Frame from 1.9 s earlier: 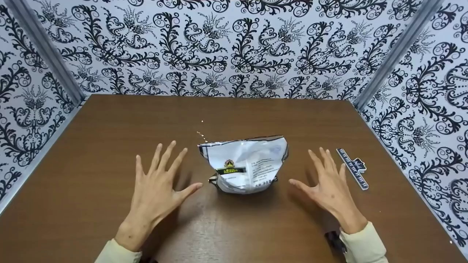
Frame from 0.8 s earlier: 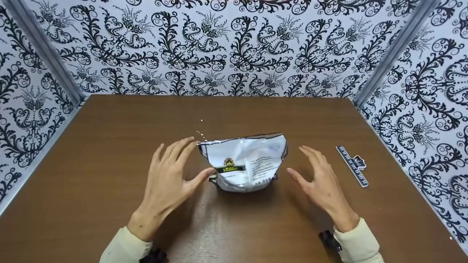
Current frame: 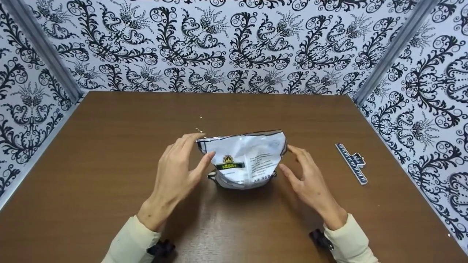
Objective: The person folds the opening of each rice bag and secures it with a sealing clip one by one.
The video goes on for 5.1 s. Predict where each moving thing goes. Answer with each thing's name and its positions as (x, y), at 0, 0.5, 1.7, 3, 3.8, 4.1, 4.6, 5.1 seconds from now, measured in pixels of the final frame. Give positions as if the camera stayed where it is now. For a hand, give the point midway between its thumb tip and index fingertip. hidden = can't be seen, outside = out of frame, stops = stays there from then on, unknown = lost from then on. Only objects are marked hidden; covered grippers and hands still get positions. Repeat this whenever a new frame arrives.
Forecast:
left hand: (210, 145) (214, 143) (233, 141) (254, 140) (264, 136) (267, 137) stops

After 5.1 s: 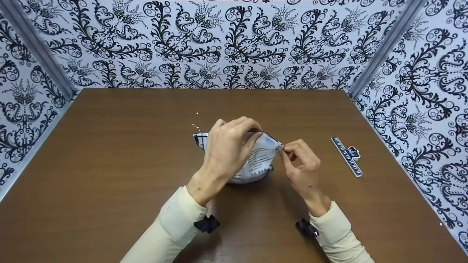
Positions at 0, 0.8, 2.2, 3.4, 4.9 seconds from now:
right hand: (281, 154) (280, 149) (272, 143) (271, 143) (269, 140)

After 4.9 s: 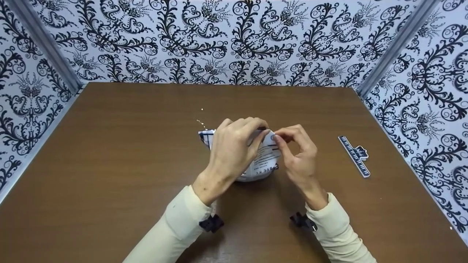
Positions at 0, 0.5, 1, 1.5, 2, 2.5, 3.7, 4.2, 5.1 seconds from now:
right hand: (276, 138) (278, 140) (282, 144) (283, 147) (285, 148) (285, 149) (304, 144) (327, 141) (347, 146)

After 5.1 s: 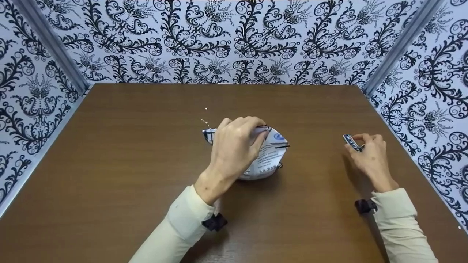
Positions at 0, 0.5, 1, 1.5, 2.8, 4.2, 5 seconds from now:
piano-key patterned sealing clip: (358, 148) (358, 148) (359, 150) (359, 154) (353, 155) (331, 139) (321, 144)
right hand: (351, 144) (354, 147) (358, 147) (363, 151) (360, 149) (340, 139) (324, 147)

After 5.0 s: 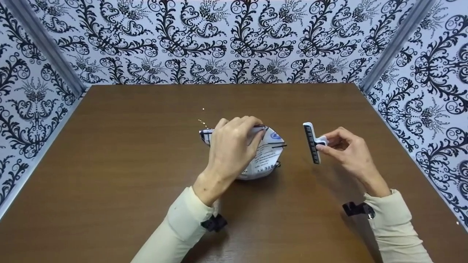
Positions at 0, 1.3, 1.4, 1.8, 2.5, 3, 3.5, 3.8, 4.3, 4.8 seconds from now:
piano-key patterned sealing clip: (314, 143) (301, 156) (300, 157) (298, 156) (297, 153) (299, 152) (299, 152) (298, 151) (296, 149) (294, 148)
right hand: (322, 145) (308, 159) (308, 159) (306, 158) (304, 154) (306, 154) (306, 155) (305, 154) (303, 153) (301, 152)

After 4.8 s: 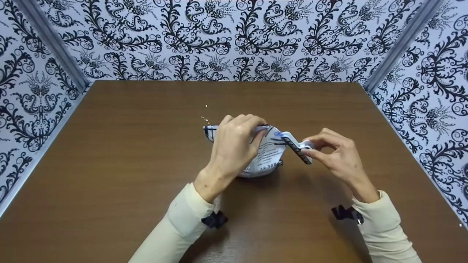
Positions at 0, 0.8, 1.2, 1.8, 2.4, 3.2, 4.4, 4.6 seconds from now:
piano-key patterned sealing clip: (298, 147) (295, 145) (295, 145) (295, 145) (293, 144) (291, 142) stops

